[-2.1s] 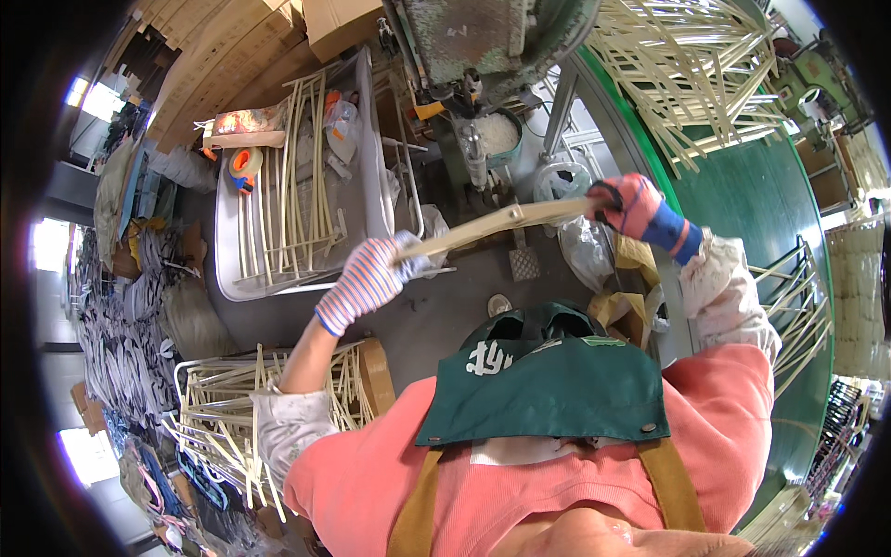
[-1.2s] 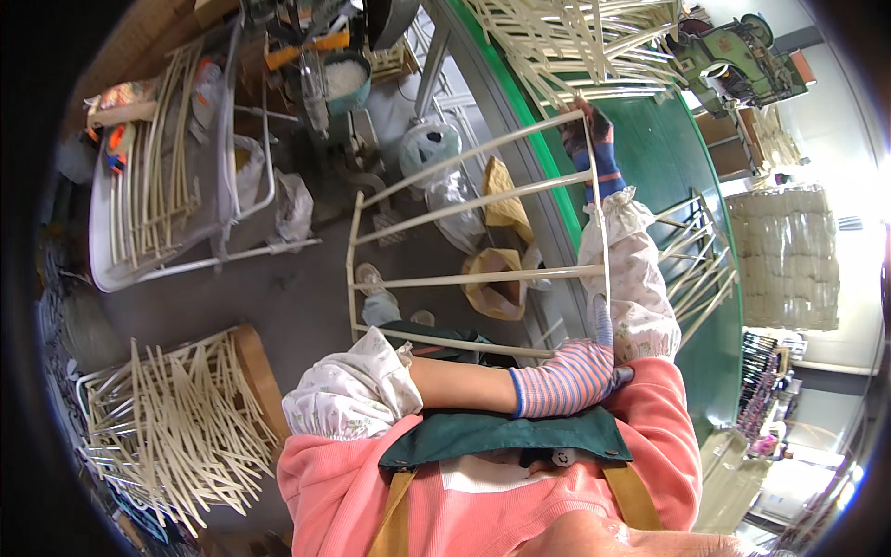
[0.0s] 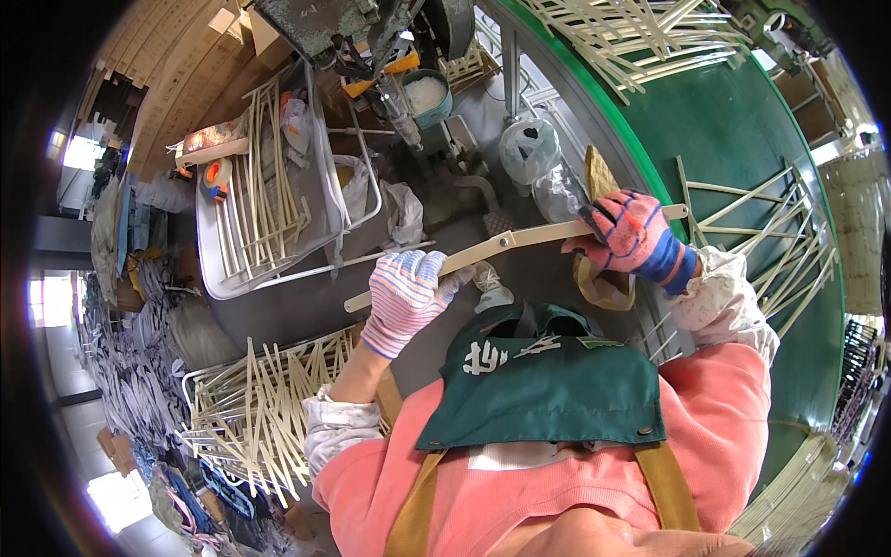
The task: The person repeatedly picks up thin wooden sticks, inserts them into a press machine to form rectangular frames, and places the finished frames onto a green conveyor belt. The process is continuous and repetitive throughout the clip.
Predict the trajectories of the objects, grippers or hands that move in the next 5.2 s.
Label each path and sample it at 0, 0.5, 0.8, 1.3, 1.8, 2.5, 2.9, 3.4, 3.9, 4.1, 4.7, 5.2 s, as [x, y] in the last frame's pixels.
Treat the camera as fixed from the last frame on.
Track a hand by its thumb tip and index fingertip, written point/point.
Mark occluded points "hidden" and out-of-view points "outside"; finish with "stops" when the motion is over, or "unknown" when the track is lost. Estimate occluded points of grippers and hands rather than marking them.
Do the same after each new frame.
hinged cream four-bar frame: [508, 244] [516, 215] [584, 190] [605, 228] [626, 244] [652, 241] [606, 248] [593, 273] [591, 265] [583, 245] [499, 221] [545, 181]
left hand: [466, 273]/[438, 262] [475, 250]/[458, 250] [573, 258]/[561, 241] [532, 267]/[516, 247] [468, 195]/[468, 204] [450, 172]/[479, 167] [427, 188]/[443, 191] [354, 215]/[364, 232] [360, 239]/[368, 257] [394, 257]/[403, 271] [471, 263]/[467, 254] [530, 203]/[504, 145]
right hand: [577, 247]/[596, 224] [614, 143]/[627, 111] [592, 148]/[592, 146] [717, 160]/[695, 164] [816, 244]/[784, 241] [826, 281]/[813, 266] [769, 270]/[754, 259] [745, 260]/[724, 238] [737, 245]/[740, 192] [709, 149]/[712, 123] [555, 148]/[564, 124] [595, 145]/[618, 154]

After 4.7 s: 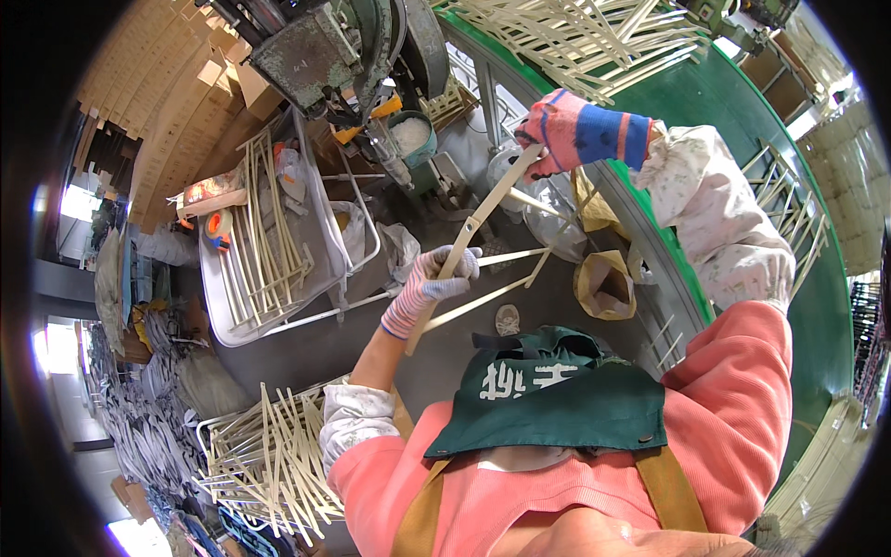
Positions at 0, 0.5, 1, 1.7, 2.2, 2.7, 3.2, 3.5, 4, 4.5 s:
hinged cream four-bar frame: [490, 244] [525, 208] [618, 206] [634, 184] [648, 54] outside outside outside outside outside
cream two-bar frame section: hidden hidden hidden [755, 211] [755, 211] [755, 211] [755, 211] [755, 211] [755, 211] [719, 188]
cream two-bar frame section: hidden hidden hidden [771, 233] [771, 233] [771, 233] [771, 233] [771, 233] [771, 233] [742, 220]
left hand: [469, 285]/[464, 277] [518, 224]/[487, 174] [617, 187]/[620, 170] [743, 289]/[738, 283] [723, 200]/[723, 190] outside outside outside [602, 18]/outside [654, 216]/[666, 200]
right hand: [533, 170]/[538, 147] [568, 162]/[592, 167] [695, 202]/[697, 203] [776, 355]/[799, 319] [692, 271]/[716, 264] [629, 7]/[647, 1] outside outside [710, 261]/[726, 242] [701, 268]/[706, 263]

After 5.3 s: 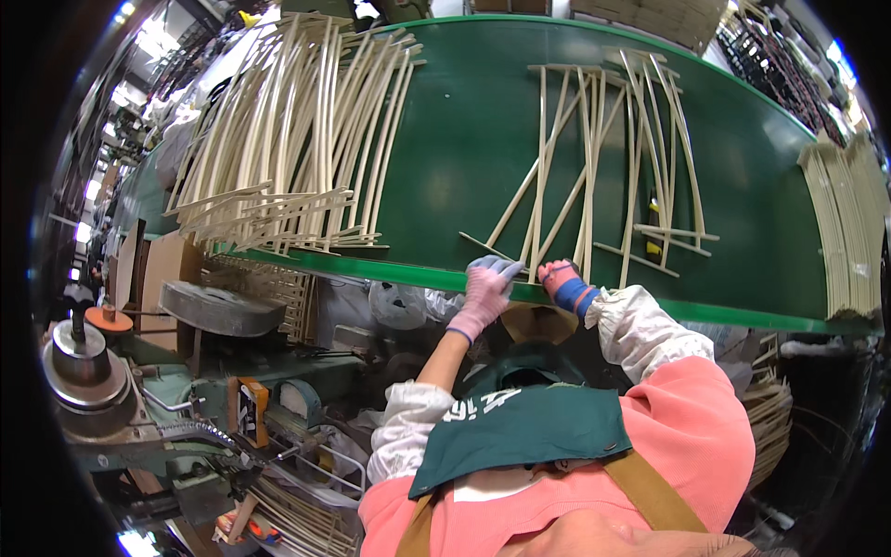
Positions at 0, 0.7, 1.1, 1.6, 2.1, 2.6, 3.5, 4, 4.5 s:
cream two-bar frame section: [546, 170] [547, 105] [605, 25] [627, 174] [404, 333] [386, 411] outside outside [375, 516]
cream two-bar frame section: [582, 170] [561, 108] outside [601, 151] [404, 338] [397, 410] outside [391, 413] [371, 313]
left hand: [510, 284]/[521, 268] [538, 273]/[508, 239] [546, 251]/[486, 196] [550, 338]/[509, 321] [375, 414]/[332, 408] [334, 434]/[336, 427] outside outside [335, 501]/[342, 499]
right hand: [544, 282]/[545, 278] [563, 138]/[568, 130] [751, 55]/[745, 46] [764, 74]/[756, 57] [354, 401]/[347, 393] [353, 440]/[354, 438] [400, 397]/[405, 394] [356, 184]/[358, 185] [282, 265]/[265, 272]

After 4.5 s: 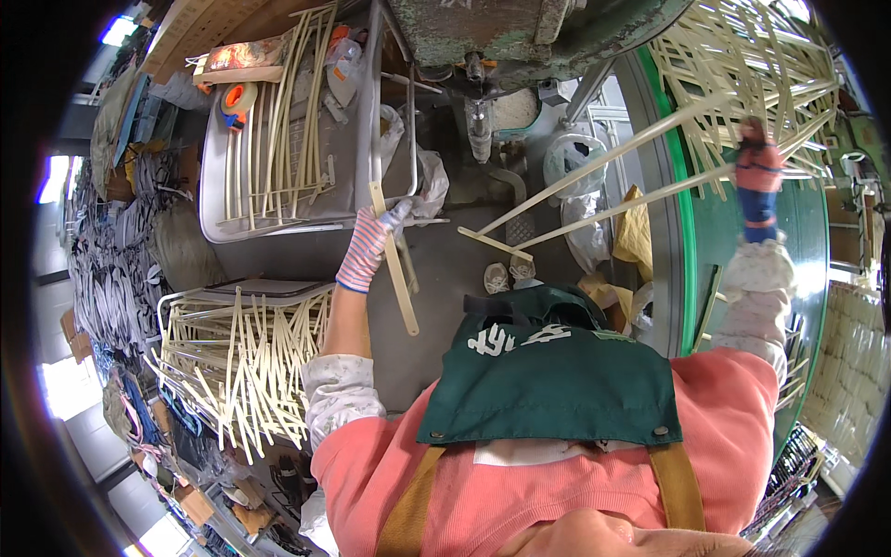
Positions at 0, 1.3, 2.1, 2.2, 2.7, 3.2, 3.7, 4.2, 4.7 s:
cream two-bar frame section: [395, 259] [475, 196] [460, 206] [462, 206] [462, 194] [441, 197] [443, 173] [434, 169] [382, 193]
cream two-bar frame section: [626, 178] [498, 207] [518, 189] [522, 187] [518, 165] [537, 171] [524, 163] [525, 160] [489, 223]
left hand: [407, 206]/[409, 211] [484, 135]/[485, 148] [466, 149]/[471, 146] [470, 146]/[474, 143] [487, 128]/[489, 125] [489, 130]/[482, 114] [434, 181]/[441, 197] [424, 172]/[427, 187] [407, 192]/[384, 193]
right hand: [749, 143]/[743, 121] [502, 92]/[485, 93] [483, 108]/[477, 109] [480, 110]/[476, 110] [525, 168]/[501, 119] [533, 161]/[500, 125] [544, 165]/[535, 156] [550, 163]/[543, 163] [534, 216]/[513, 203]

